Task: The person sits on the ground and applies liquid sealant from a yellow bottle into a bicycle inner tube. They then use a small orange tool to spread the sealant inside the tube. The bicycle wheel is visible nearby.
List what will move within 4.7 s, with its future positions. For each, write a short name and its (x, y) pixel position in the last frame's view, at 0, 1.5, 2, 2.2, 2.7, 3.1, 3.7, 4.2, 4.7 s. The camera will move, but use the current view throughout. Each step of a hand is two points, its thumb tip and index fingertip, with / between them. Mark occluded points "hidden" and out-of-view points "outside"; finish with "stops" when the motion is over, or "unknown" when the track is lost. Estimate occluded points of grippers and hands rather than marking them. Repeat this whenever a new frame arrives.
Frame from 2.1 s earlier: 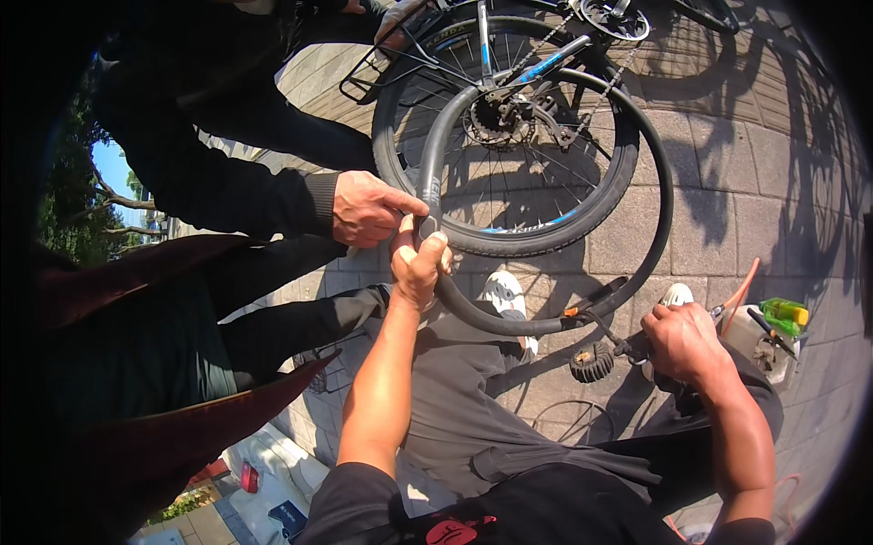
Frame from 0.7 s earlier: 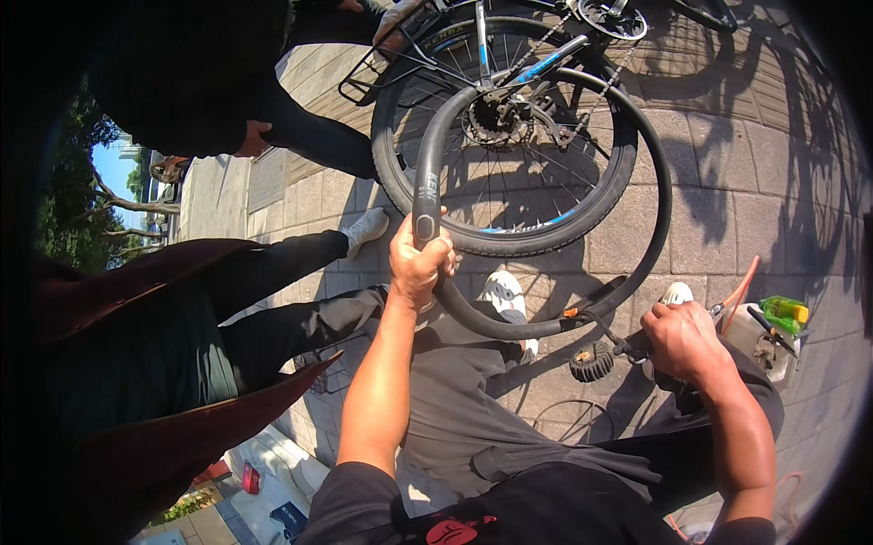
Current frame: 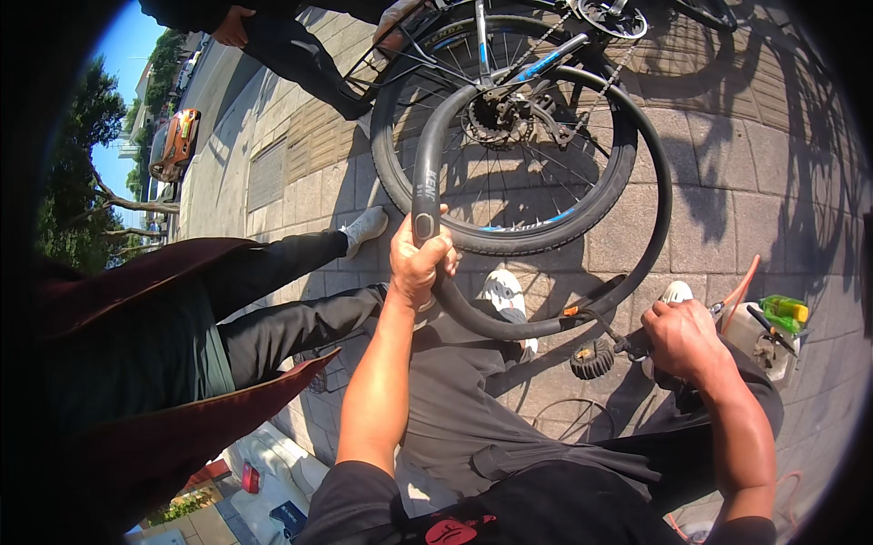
black bicycle inner tube: (427, 183) (500, 243) (397, 202) (421, 201) (426, 200) (418, 193) (416, 192) (408, 188) (408, 169)
air inflator with gauge and orange hose: (633, 345) (662, 369) (649, 369) (644, 354) (635, 337) (635, 343) (637, 336) (623, 331) (612, 313)
left hand: (445, 238)/(443, 208) (447, 251)/(426, 215) (414, 217)/(411, 230) (443, 233)/(434, 237) (443, 232)/(439, 242) (423, 219)/(435, 231) (419, 218)/(434, 227) (413, 212)/(426, 221) (417, 192)/(426, 203)
right hand: (657, 343)/(656, 330) (665, 321)/(656, 299) (656, 320)/(652, 306) (654, 325)/(653, 313) (653, 327)/(652, 315) (652, 326)/(652, 319) (658, 330)/(655, 315) (645, 319)/(645, 315) (630, 319)/(633, 311)

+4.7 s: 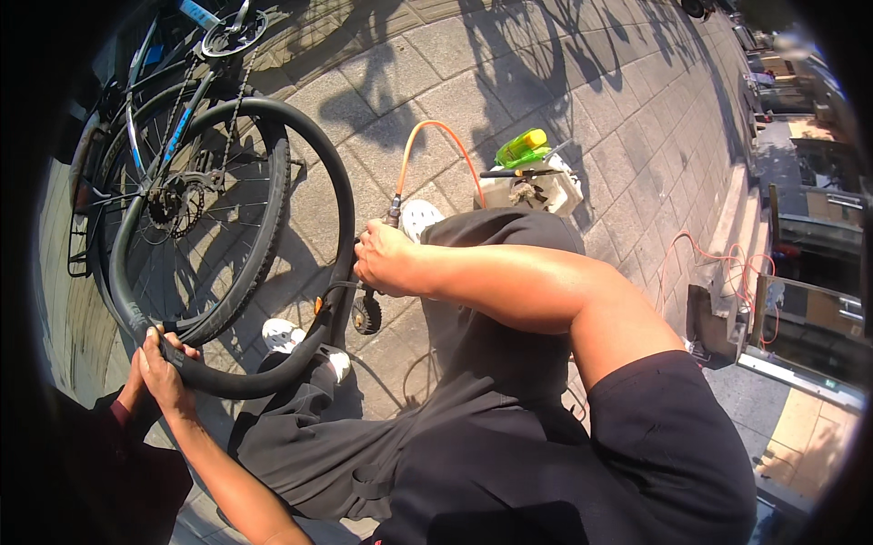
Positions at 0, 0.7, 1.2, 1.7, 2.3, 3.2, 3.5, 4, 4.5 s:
black bicycle inner tube: (131, 313) (135, 302) (151, 284) (162, 300) (168, 314) (172, 312) (172, 318) (178, 310) (184, 305)
air inflator with gauge and orange hose: (371, 279) (387, 227) stops
yellow rotary grinding tool: (528, 142) (528, 142) (528, 142) (626, 115) (501, 231) (199, 275) (207, 291) (222, 317) (217, 321)
left hand: (148, 326)/(161, 328) (155, 315)/(164, 320) (174, 305)/(184, 307) (186, 308)/(194, 315) (196, 315)/(192, 319) (215, 333)/(212, 318) (211, 339)/(206, 317) (223, 334)/(211, 315) (226, 333)/(211, 312)
right hand: (375, 276)/(374, 267) (428, 113)/(440, 119) (517, 138)/(527, 123) (658, 123)/(643, 122) (482, 132)/(430, 113) (190, 260)/(211, 242) (189, 281)/(208, 274) (228, 338)/(226, 299) (230, 342)/(214, 301)

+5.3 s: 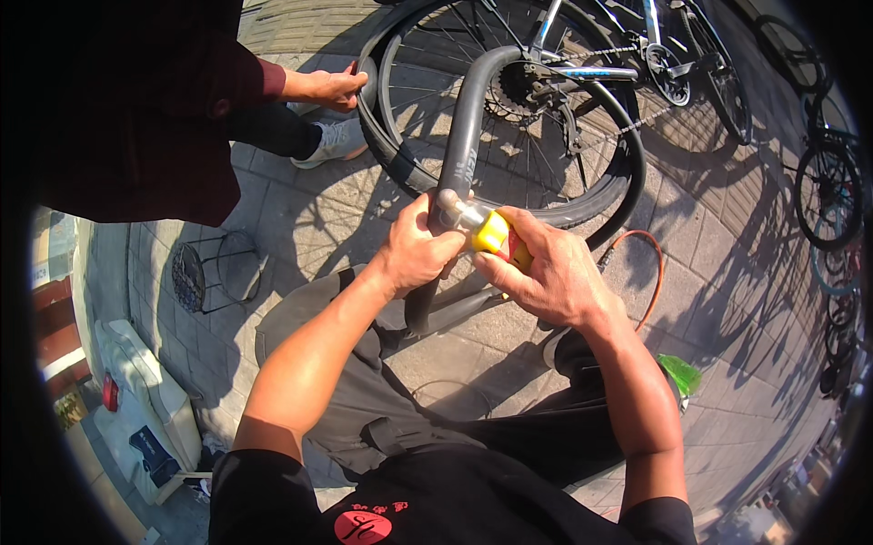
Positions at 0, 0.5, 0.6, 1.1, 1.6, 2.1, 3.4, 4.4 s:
yellow rotary grinding tool: (498, 236) (500, 233) (498, 230) (500, 229) (508, 234) (497, 232) (511, 231) (498, 302)
right hand: (485, 260)/(498, 220) (485, 257)/(499, 221) (484, 254)/(500, 220) (484, 250)/(501, 216) (491, 253)/(509, 218) (482, 249)/(500, 224) (492, 251)/(509, 214) (507, 249)/(469, 276)

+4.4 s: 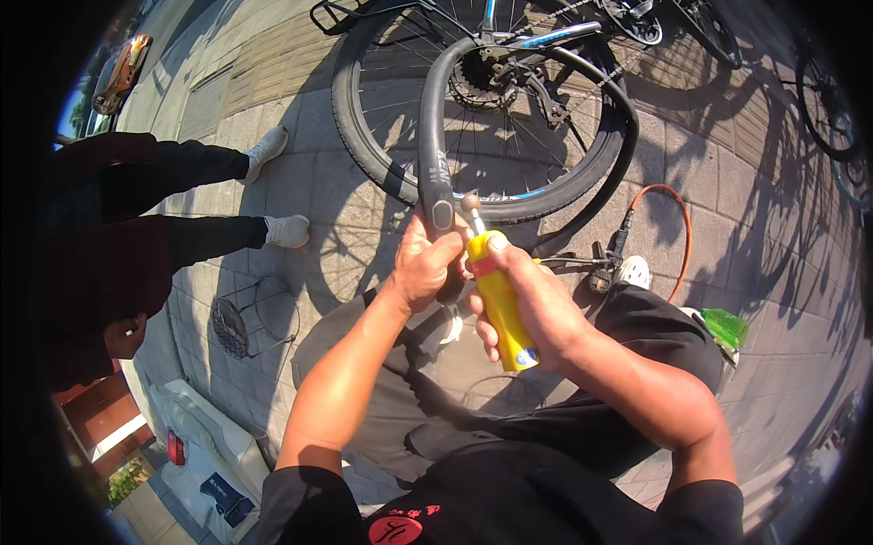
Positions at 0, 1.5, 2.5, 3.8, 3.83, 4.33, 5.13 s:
black bicycle inner tube: (434, 166) (438, 167) (438, 168) (439, 170) (439, 169) (418, 184) (396, 164)
yellow rotary grinding tool: (498, 293) (499, 285) (491, 286) (486, 285) (486, 285) (528, 263) (448, 176)
left hand: (462, 234)/(457, 189) (466, 231)/(461, 187) (463, 229)/(456, 182) (460, 230)/(450, 179) (460, 230)/(449, 178) (437, 242)/(416, 211) (376, 230)/(391, 201)
right hand: (492, 239)/(467, 273) (498, 228)/(471, 267) (485, 235)/(466, 273) (470, 244)/(466, 273) (471, 244)/(466, 273) (511, 217)/(506, 243) (450, 206)/(431, 158)

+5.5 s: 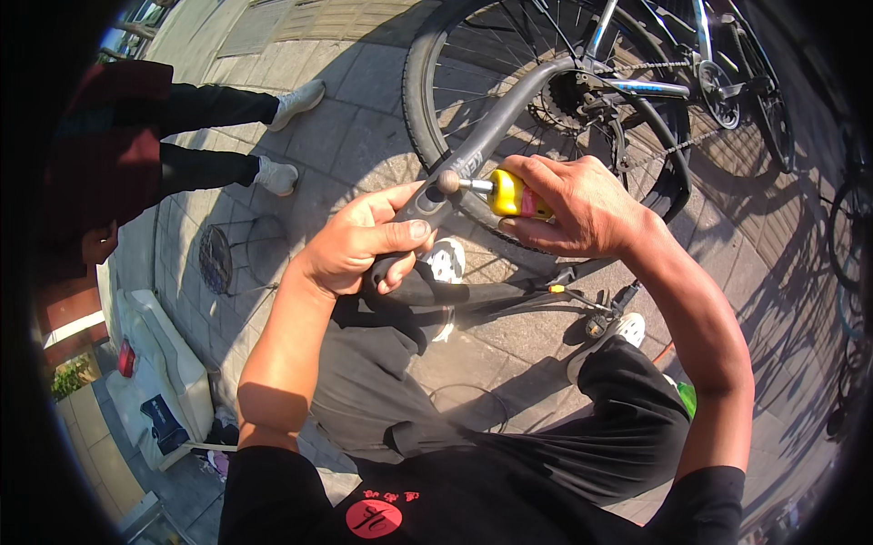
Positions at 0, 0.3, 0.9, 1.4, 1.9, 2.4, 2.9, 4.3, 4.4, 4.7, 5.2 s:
black bicycle inner tube: (464, 162) (461, 163) (461, 164) (463, 162) (465, 161) (467, 159) (470, 165) (479, 165) (478, 165) (478, 166) (482, 158)
yellow rotary grinding tool: (517, 196) (529, 206) (528, 210) (528, 216) (527, 217) (521, 216) (511, 218) (528, 218) (525, 225) (522, 225) (533, 213)
left hand: (426, 223)/(448, 193) (427, 225)/(451, 196) (426, 225)/(450, 192) (428, 223)/(454, 190) (429, 221)/(457, 195) (434, 224)/(456, 191) (445, 236)/(457, 194) (458, 240)/(467, 199) stops
right hand: (514, 229)/(504, 167) (528, 237)/(518, 177) (521, 235)/(517, 182) (524, 240)/(519, 188) (516, 247)/(517, 190) (512, 247)/(512, 188) (503, 249)/(503, 189) (519, 253)/(520, 192) (516, 256)/(516, 194) (514, 254)/(513, 193) (520, 247)/(528, 181)

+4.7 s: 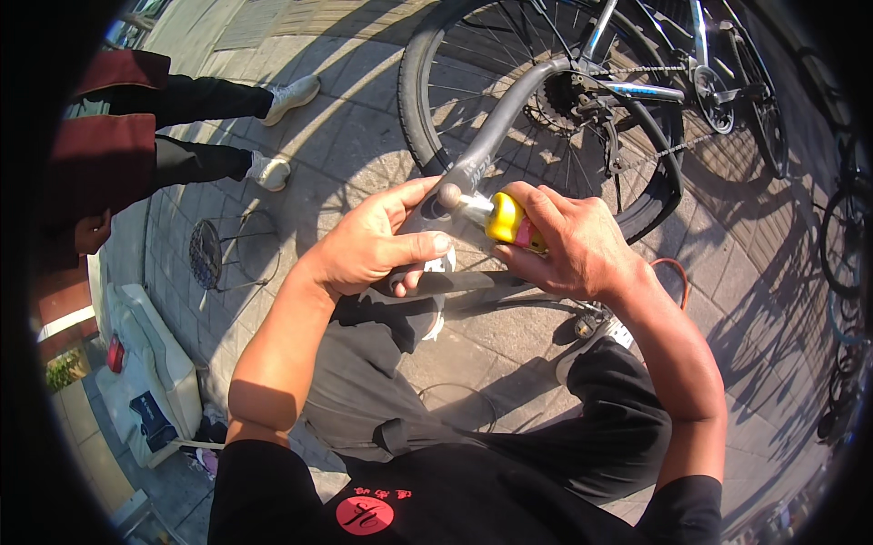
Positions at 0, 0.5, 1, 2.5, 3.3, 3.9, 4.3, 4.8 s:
yellow rotary grinding tool: (513, 223) (525, 211) (511, 230) (513, 231) (521, 230) (519, 233) (521, 238) (521, 241)
right hand: (505, 253)/(505, 191) (511, 245)/(520, 180) (502, 260)/(504, 196) (505, 264)/(510, 198) (514, 258)/(517, 196) (514, 265)/(515, 199) (512, 271)/(518, 205) (511, 272)/(518, 209)

